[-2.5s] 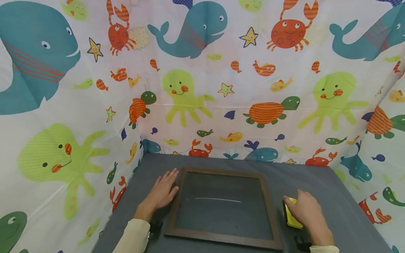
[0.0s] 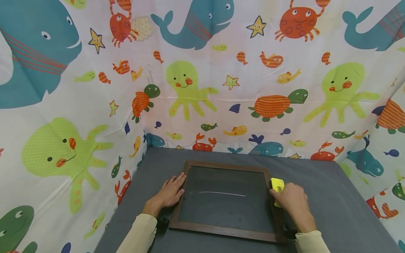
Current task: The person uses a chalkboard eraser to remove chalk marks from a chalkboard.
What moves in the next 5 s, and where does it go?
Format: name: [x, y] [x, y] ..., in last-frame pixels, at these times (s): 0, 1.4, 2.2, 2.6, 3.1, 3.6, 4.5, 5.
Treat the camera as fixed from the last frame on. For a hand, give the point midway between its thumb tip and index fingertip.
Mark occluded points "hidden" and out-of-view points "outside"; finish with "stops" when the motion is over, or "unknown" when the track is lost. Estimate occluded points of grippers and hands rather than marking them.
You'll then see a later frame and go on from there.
yellow chalkboard eraser: [278, 193] [240, 193] [208, 190] [201, 191] [202, 191] [214, 190] [249, 195] [257, 197]
right hand: [279, 191] [239, 189] [207, 186] [200, 187] [200, 187] [213, 186] [249, 191] [257, 193]

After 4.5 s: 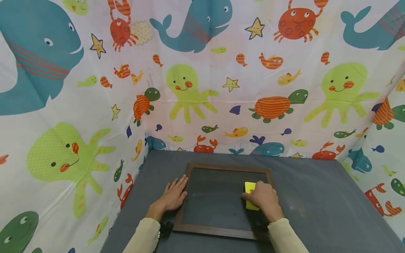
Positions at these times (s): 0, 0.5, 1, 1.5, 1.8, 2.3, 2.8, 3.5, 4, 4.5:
yellow chalkboard eraser: [252, 196] [259, 197] [259, 197] [248, 196] [235, 194] [215, 192] [203, 193] [209, 193] [223, 193] [243, 195]
right hand: [251, 192] [259, 194] [258, 194] [247, 192] [234, 190] [213, 188] [201, 189] [208, 188] [222, 189] [243, 190]

